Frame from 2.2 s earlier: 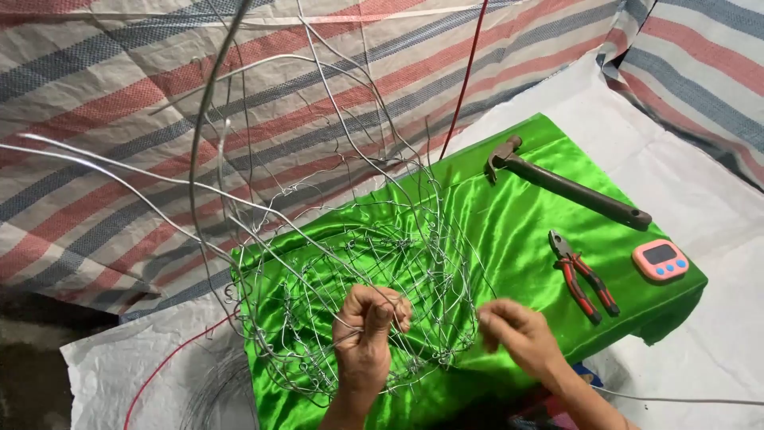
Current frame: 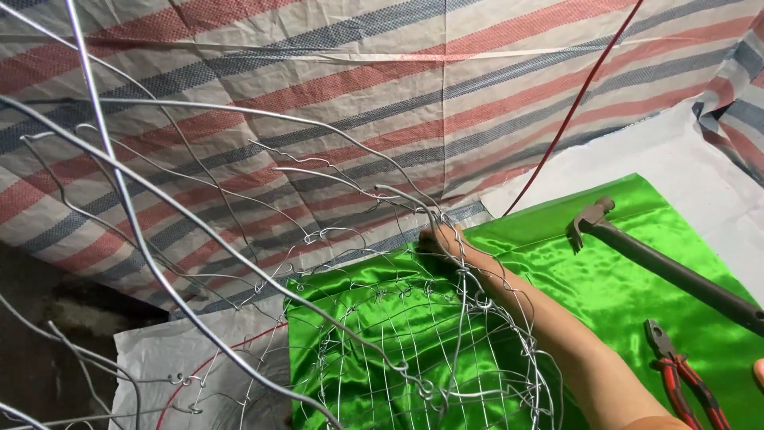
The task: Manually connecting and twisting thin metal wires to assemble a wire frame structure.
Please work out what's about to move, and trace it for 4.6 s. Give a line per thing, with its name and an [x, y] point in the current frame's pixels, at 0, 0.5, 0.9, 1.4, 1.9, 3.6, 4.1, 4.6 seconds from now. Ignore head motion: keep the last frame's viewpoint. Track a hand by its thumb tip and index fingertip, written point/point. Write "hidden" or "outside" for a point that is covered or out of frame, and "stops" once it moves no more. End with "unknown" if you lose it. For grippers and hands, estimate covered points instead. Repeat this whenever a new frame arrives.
short thin wire piece: hidden hidden hidden [567, 316] [577, 370] hidden hidden outside
right hand: [423, 241]/[417, 241] [421, 216]/[417, 229] [462, 187]/[460, 187] [576, 213]/[572, 216] [570, 284]/[565, 280] [680, 324]/[674, 315] outside outside

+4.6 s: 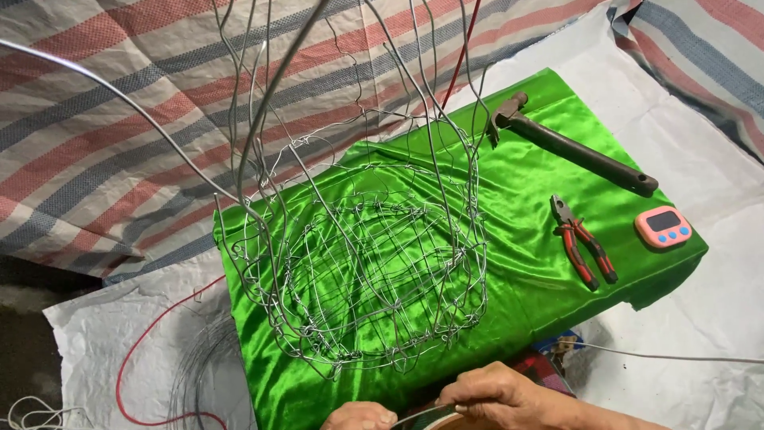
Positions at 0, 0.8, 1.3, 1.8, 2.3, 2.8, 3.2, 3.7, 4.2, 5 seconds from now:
short thin wire piece: [420, 414] [431, 365] [528, 313] [583, 247] [534, 241] [553, 230] [524, 238] [525, 240] [520, 246] [519, 250]
left hand: outside/[389, 428] [351, 415]/[349, 405] [434, 405]/[430, 395] [455, 385]/[453, 377] [388, 397]/[393, 396] [385, 389]/[378, 380] [462, 385]/[462, 362] [484, 324]/[458, 292] [500, 319]/[455, 288] [498, 314]/[460, 288]
right hand: [458, 404]/[439, 413] [515, 342]/[513, 344] [621, 256]/[607, 271] [703, 220]/[682, 235] [617, 192]/[610, 209] [628, 188]/[618, 204] [595, 188]/[591, 204] [595, 190]/[591, 206] [591, 191]/[590, 202] [584, 192]/[585, 206]

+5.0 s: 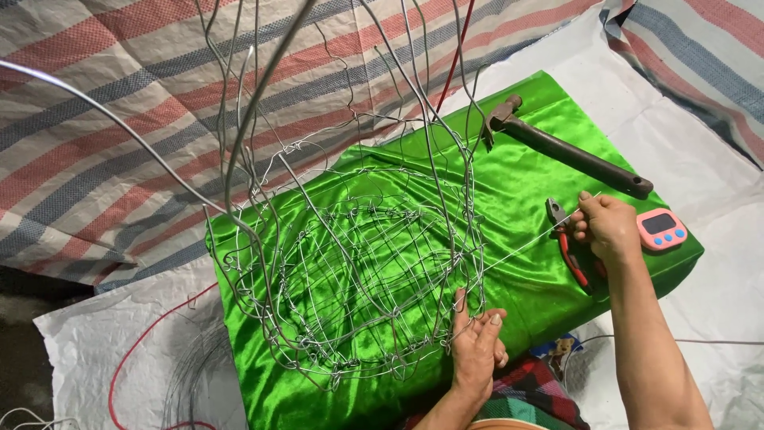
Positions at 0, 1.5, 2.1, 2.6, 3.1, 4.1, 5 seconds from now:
short thin wire piece: [516, 252] [491, 260] [491, 262] [494, 258] [495, 259] [499, 268] [501, 268]
left hand: [496, 317]/[457, 291] [489, 328]/[445, 305] [489, 328]/[447, 305] [489, 327]/[465, 305] [487, 330]/[457, 306] [432, 412]/[431, 407] [415, 318]/[416, 308]
right hand: [580, 194]/[581, 207] [517, 239]/[528, 243] [485, 281]/[483, 269] [465, 292]/[460, 291] [460, 301]/[467, 298] [456, 284]/[464, 298] [456, 301]/[457, 309]

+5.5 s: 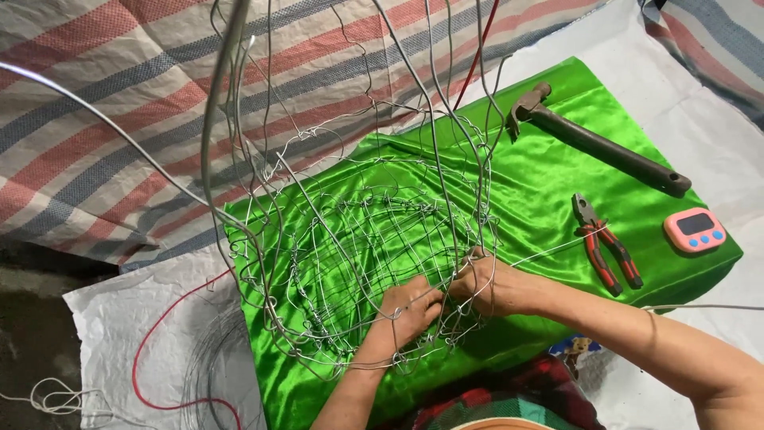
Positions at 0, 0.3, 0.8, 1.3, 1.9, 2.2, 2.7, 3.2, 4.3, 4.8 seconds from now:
short thin wire piece: [513, 265] [513, 264] [515, 265] [537, 279] [527, 291] [522, 296] [513, 306] [511, 316] [485, 282] [466, 273]
left hand: [442, 305]/[439, 301] [444, 304]/[434, 306] [441, 303]/[433, 308] [445, 303]/[436, 307] [444, 309]/[437, 308] [440, 310]/[435, 306] [439, 310]/[434, 309] [437, 312]/[433, 309] [398, 322]/[392, 323] [397, 320]/[392, 326]
right hand: [473, 294]/[471, 303] [472, 289]/[473, 303] [470, 290]/[463, 303] [455, 294]/[460, 297] [457, 281]/[463, 291] [470, 278]/[461, 266] [535, 313]/[529, 304] [545, 318]/[546, 309] [551, 259]/[533, 258] [511, 240]/[510, 239]

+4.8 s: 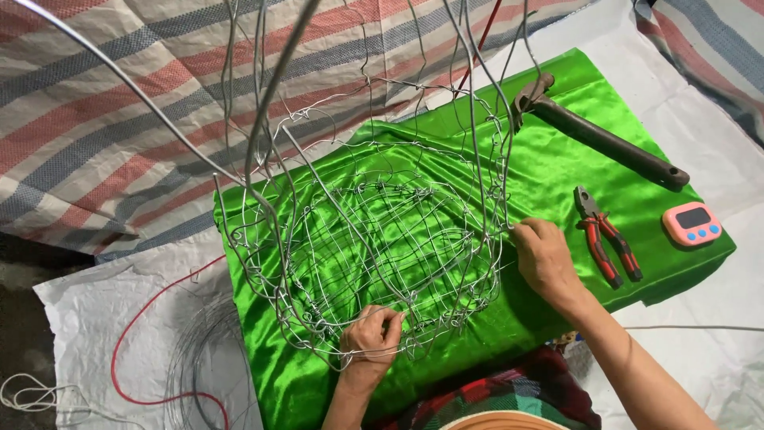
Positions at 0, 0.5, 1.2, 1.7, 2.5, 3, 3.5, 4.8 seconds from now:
short thin wire piece: [472, 268] [478, 282] [472, 280] [474, 275] [473, 274] [475, 277] [492, 272] [493, 268]
right hand: [517, 234]/[516, 234] [509, 267]/[511, 259] [499, 261]/[502, 246] [498, 259]/[500, 246] [532, 285]/[520, 278] [528, 300]/[514, 300] [452, 293]/[439, 300] [431, 296]/[426, 306]

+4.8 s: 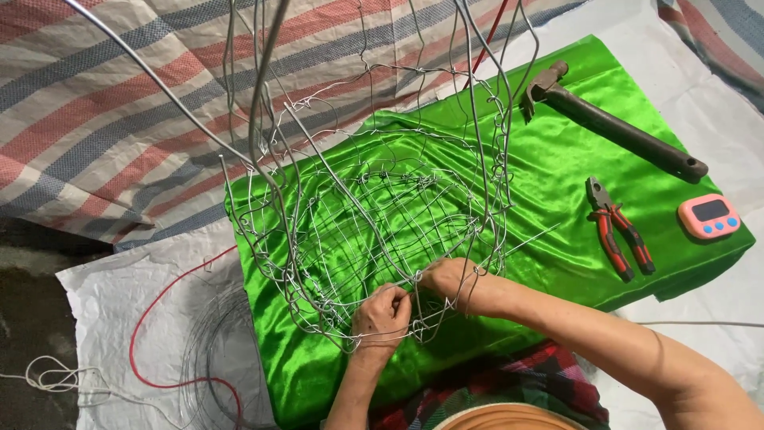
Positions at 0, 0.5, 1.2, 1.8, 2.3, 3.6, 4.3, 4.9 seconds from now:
short thin wire piece: [499, 258] [502, 262] [502, 262] [517, 267] [519, 271] [517, 271] [512, 269] [510, 267]
left hand: [405, 298]/[405, 303] [407, 288]/[404, 289] [410, 294]/[413, 283] [411, 295]/[415, 284] [409, 294]/[414, 283] [405, 296]/[411, 287] [408, 294]/[408, 293] [408, 289]/[411, 283]
right hand: [437, 285]/[432, 295] [436, 285]/[436, 294] [435, 287]/[437, 290] [439, 277]/[438, 281] [434, 281]/[427, 284] stops

